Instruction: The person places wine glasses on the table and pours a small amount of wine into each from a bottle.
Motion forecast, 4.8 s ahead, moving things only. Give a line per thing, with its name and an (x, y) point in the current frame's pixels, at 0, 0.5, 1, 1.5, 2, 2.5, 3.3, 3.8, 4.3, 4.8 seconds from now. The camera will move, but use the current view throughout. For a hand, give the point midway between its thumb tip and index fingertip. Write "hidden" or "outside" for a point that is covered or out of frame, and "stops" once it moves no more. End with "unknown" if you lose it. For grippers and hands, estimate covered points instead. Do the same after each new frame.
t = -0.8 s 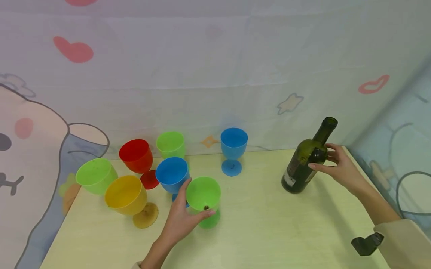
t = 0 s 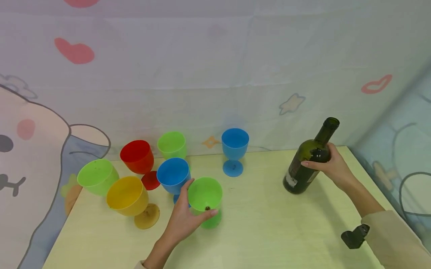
green plastic goblet: (206, 200) (207, 201) (214, 203) (216, 203) (222, 204) (226, 207) (228, 209) stops
dark green wine bottle: (310, 158) (309, 161) (304, 167) (299, 175) (292, 184) (293, 192) (304, 191) (309, 188) (313, 185) (314, 184)
left hand: (203, 189) (205, 191) (212, 195) (215, 194) (221, 196) (226, 198) (229, 201) stops
right hand: (304, 151) (302, 156) (295, 163) (291, 171) (282, 180) (278, 188) (281, 192) (284, 189) (286, 187) (287, 186)

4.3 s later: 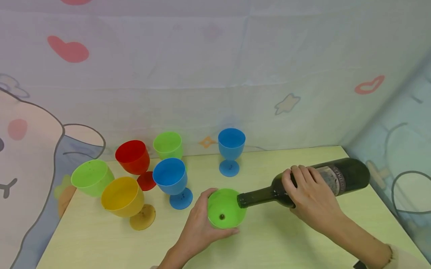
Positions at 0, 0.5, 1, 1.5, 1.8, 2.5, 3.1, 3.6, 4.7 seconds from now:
dark green wine bottle: (308, 184) (309, 183) (310, 182) (312, 183) (313, 183) (313, 183) (313, 183) (312, 186) (302, 201)

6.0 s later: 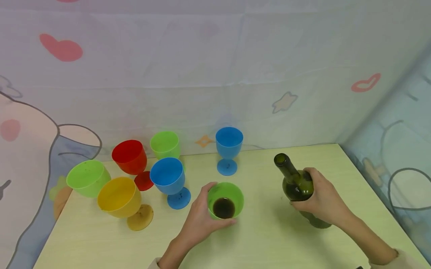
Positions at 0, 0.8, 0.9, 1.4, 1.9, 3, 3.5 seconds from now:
green plastic goblet: (226, 203) (232, 190) (234, 187) (242, 180) (249, 170) (253, 159) (253, 159)
dark green wine bottle: (303, 192) (314, 188) (315, 188) (316, 187) stops
left hand: (224, 196) (230, 181) (231, 178) (239, 168) (246, 159) (244, 155) (225, 149)
right hand: (290, 184) (304, 176) (305, 175) (308, 175) stops

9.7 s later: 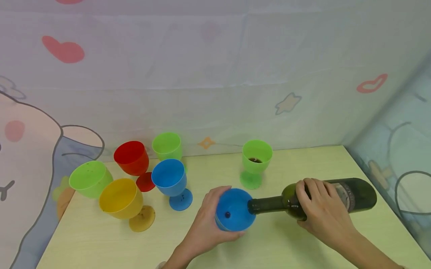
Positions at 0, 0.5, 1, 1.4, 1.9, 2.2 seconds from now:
dark green wine bottle: (316, 199) (319, 196) (323, 192) (325, 191) (327, 187) hidden
right hand: (292, 198) (293, 195) (294, 192) (297, 190) (295, 188) unknown

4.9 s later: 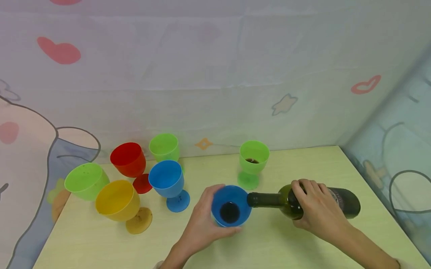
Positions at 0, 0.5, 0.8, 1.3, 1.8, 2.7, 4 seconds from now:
dark green wine bottle: (308, 202) (303, 199) (306, 192) (313, 193) stops
blue plastic goblet: (231, 208) (225, 203) (222, 200) (220, 187) (222, 174) (224, 164) (224, 162)
left hand: (230, 200) (225, 195) (221, 192) (218, 178) (219, 163) (220, 152) (212, 160)
right hand: (287, 198) (290, 193) (296, 187) (303, 183) stops

